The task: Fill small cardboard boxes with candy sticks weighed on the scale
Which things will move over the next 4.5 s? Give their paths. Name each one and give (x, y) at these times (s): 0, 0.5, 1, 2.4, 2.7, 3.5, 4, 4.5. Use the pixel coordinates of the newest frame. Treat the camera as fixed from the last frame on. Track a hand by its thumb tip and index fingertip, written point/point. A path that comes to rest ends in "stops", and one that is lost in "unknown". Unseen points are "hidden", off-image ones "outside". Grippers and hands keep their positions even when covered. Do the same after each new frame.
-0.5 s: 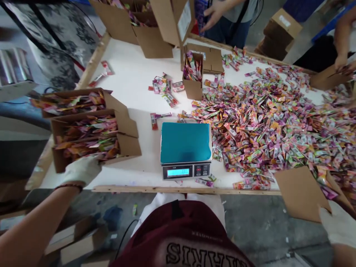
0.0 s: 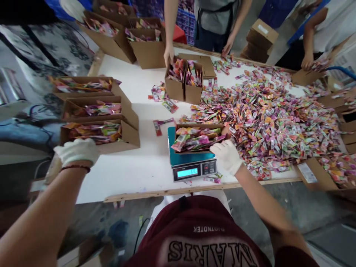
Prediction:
small cardboard candy box: (200, 139) (199, 142) (194, 142) (202, 140) (202, 140) (202, 140) (202, 140) (198, 140)
green candy stick: hidden hidden hidden hidden (252, 135) (190, 133) hidden hidden
left hand: (102, 145)/(97, 148) (151, 164)/(146, 156) (179, 159)/(183, 138) (161, 162)/(165, 154) (149, 164)/(154, 158) (159, 157)/(162, 152) (199, 137)/(203, 137) (212, 159)/(210, 150)
right hand: (217, 150)/(213, 152) (236, 146)/(240, 133) (201, 141)/(199, 128) (230, 164)/(230, 160) (251, 156)/(248, 156) (221, 159)/(222, 152) (238, 162)/(239, 160) (225, 133)/(221, 128)

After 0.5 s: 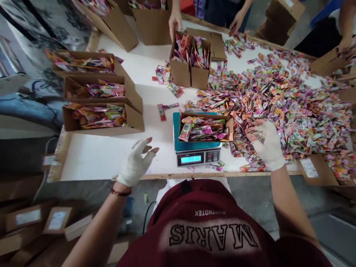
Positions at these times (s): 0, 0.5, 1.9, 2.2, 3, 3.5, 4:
green candy stick: hidden hidden hidden (265, 126) (199, 119) hidden hidden
left hand: (156, 148)/(151, 140) (184, 145)/(190, 123) (167, 146)/(172, 139) (155, 148)/(159, 142) (166, 142)/(168, 137) (210, 124)/(212, 124) (218, 148)/(217, 138)
right hand: (245, 137)/(251, 123) (208, 129)/(207, 115) (234, 154)/(234, 150) (259, 148)/(255, 147) (226, 148)/(227, 142) (242, 152)/(244, 150) (234, 122)/(231, 116)

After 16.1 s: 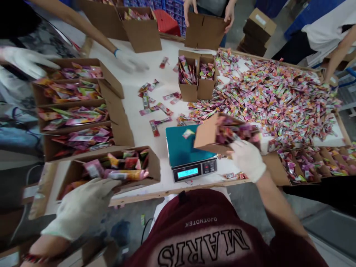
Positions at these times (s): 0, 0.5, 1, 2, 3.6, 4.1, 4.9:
small cardboard candy box: (121, 153) (92, 153) (79, 126) stops
small cardboard candy box: (228, 135) (191, 147) (191, 147) (191, 147) (193, 146) (171, 150) (76, 154)
small cardboard candy box: (285, 168) (285, 168) (285, 168) (285, 168) (285, 168) (285, 168) (197, 143)
right hand: (229, 151)/(229, 153) (206, 154)/(201, 144) (223, 138)/(223, 131) (231, 129)/(230, 124) (217, 139)/(219, 136) (244, 153)/(248, 151) (204, 154)/(201, 155)

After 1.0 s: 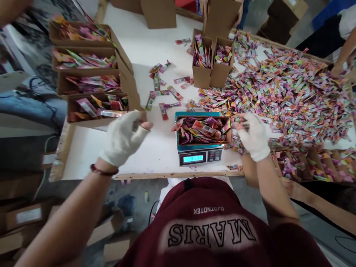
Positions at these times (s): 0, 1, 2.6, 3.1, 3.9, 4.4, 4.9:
small cardboard candy box: (204, 131) (204, 131) (203, 132) (182, 132) (89, 125) (80, 127) (80, 127)
small cardboard candy box: (248, 169) (248, 169) (248, 169) (248, 169) (207, 128) (208, 134) (207, 128)
left hand: (151, 123)/(145, 123) (217, 118)/(221, 110) (208, 152)/(206, 143) (177, 149)/(184, 148) (98, 135)/(96, 137) (176, 131)/(179, 126) (197, 128)/(197, 131)
right hand: (235, 125)/(237, 118) (249, 115)/(247, 110) (227, 127)/(229, 125) (253, 145)/(257, 144) (213, 141)/(209, 141) (230, 127)/(228, 120) (215, 129)/(211, 125)

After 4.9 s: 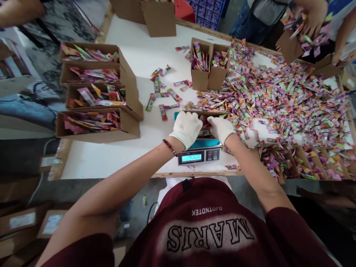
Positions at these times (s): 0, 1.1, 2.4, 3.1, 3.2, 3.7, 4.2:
small cardboard candy box: (205, 125) (204, 131) (190, 137) (110, 135) (98, 135) (88, 110) (87, 111)
small cardboard candy box: (267, 165) (267, 165) (257, 163) (200, 129) (200, 128) (198, 126) (201, 125)
left hand: (194, 124)/(195, 128) (172, 134)/(171, 135) (186, 154)/(189, 156) unknown
right hand: (212, 126)/(209, 123) (211, 135)/(209, 135) (250, 155)/(249, 152) (213, 144)/(208, 135) (225, 140)/(222, 132) (207, 131)/(206, 116) (234, 119)/(231, 114)

